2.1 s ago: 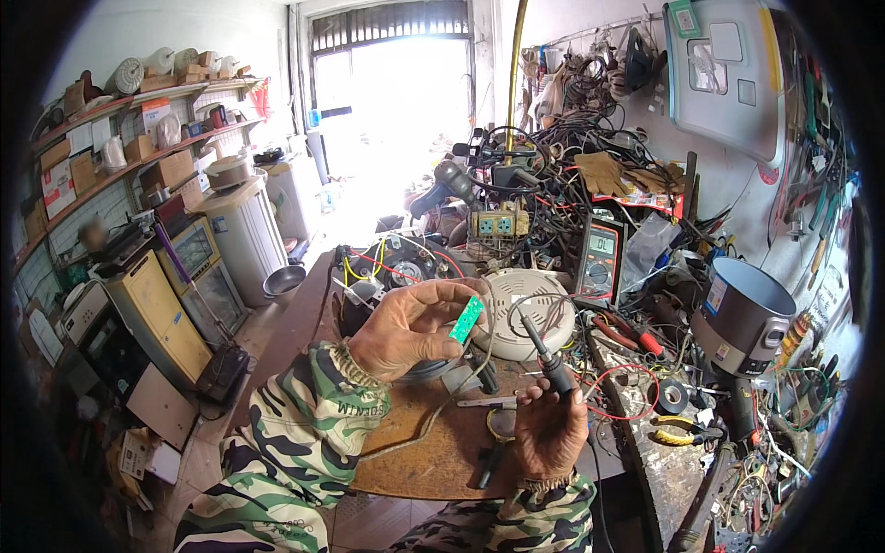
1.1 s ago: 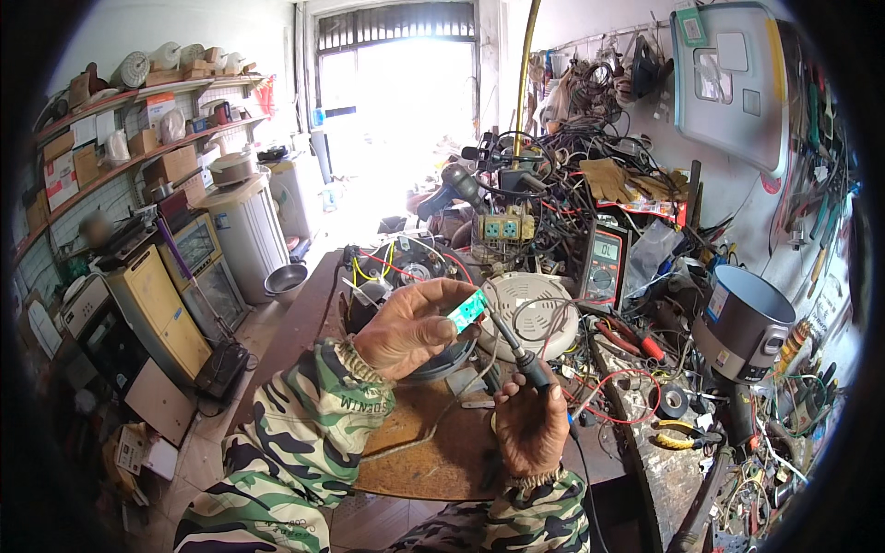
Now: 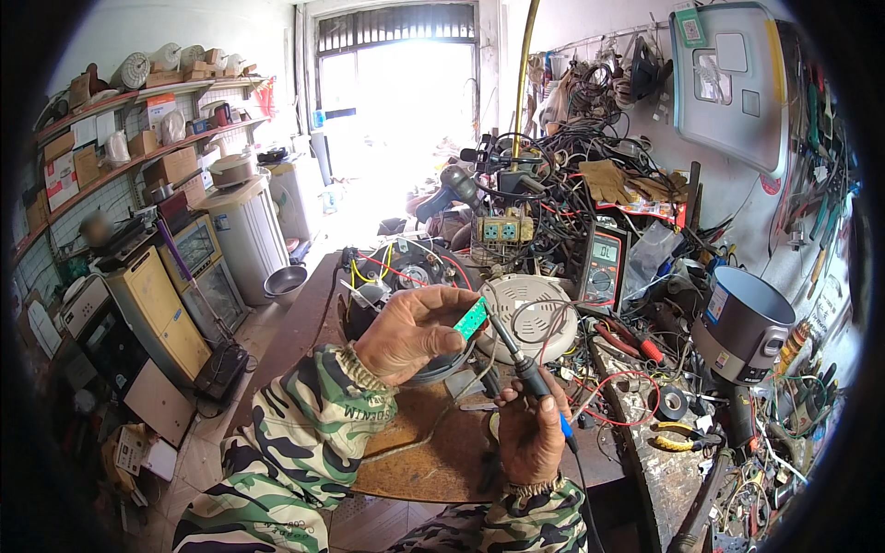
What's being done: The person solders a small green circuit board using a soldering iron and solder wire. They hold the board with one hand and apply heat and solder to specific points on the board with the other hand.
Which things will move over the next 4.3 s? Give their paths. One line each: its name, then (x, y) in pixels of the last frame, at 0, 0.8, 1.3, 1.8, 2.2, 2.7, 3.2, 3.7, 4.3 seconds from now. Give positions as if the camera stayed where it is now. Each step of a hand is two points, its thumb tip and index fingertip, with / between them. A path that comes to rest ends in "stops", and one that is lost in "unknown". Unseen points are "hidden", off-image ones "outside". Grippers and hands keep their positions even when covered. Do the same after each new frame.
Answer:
left hand: (458, 342)/(477, 298) (436, 307)/(470, 284) (432, 300)/(468, 286) (433, 306)/(460, 289) (433, 305)/(460, 289) (435, 307)/(477, 294) (434, 307)/(476, 300) (435, 311)/(478, 301) (442, 323)/(467, 301)
right hand: (553, 401)/(538, 369) (538, 413)/(545, 371) (521, 421)/(539, 378) (509, 430)/(533, 387) (536, 423)/(546, 377) (548, 419)/(549, 373) (559, 412)/(550, 368) stops

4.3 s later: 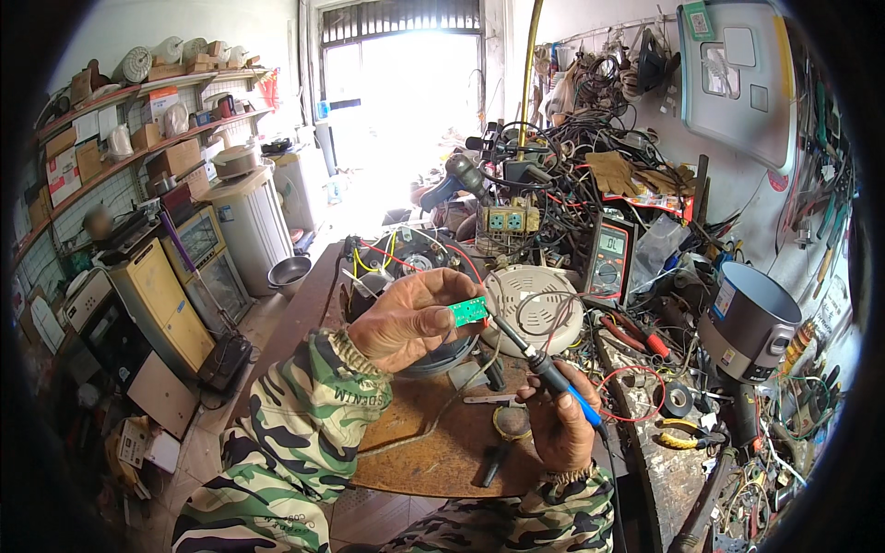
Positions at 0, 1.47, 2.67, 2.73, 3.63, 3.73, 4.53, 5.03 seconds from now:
small green circuit board: (466, 311) (505, 367) (500, 366) (503, 367) (473, 372) (470, 371) (476, 365) (476, 365)
blue-handled soldering iron: (546, 369) (539, 359) (543, 361) (547, 362) (520, 376) (542, 378) (575, 391) (559, 395)
left hand: (445, 313)/(470, 291) (491, 368)/(510, 341) (487, 354)/(503, 341) (485, 348)/(499, 335) (465, 364)/(472, 357) (462, 359)/(476, 358) (471, 377)/(475, 360) (473, 378)/(475, 363)
right hand: (566, 402)/(557, 362) (504, 386)/(540, 350) (495, 391)/(540, 354) (496, 391)/(543, 355) (495, 400)/(526, 366) (533, 402)/(551, 360) (605, 388)/(583, 388) (586, 391)/(567, 386)

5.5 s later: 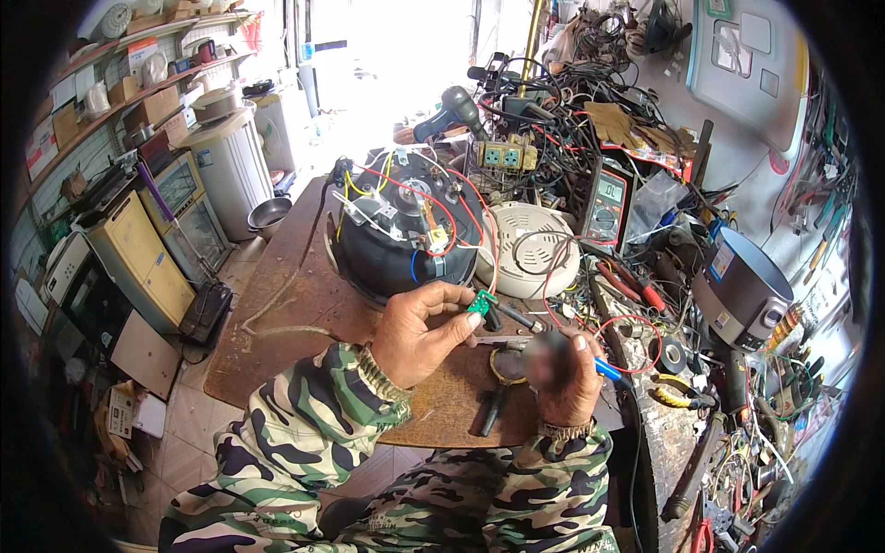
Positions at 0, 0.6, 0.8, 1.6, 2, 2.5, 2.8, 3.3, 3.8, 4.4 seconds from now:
blue-handled soldering iron: (556, 340) (556, 338) (557, 338) (554, 338) (555, 338) (554, 338) (554, 339) (555, 340) (554, 339) (572, 330)
right hand: (582, 336)/(563, 332) (582, 336)/(562, 330) (580, 338)/(561, 331) (579, 338)/(562, 332) (577, 339)/(560, 332) (576, 338)/(559, 333) (578, 338)/(559, 333) (579, 338)/(560, 333) (578, 339)/(560, 333) (585, 345)/(579, 321)

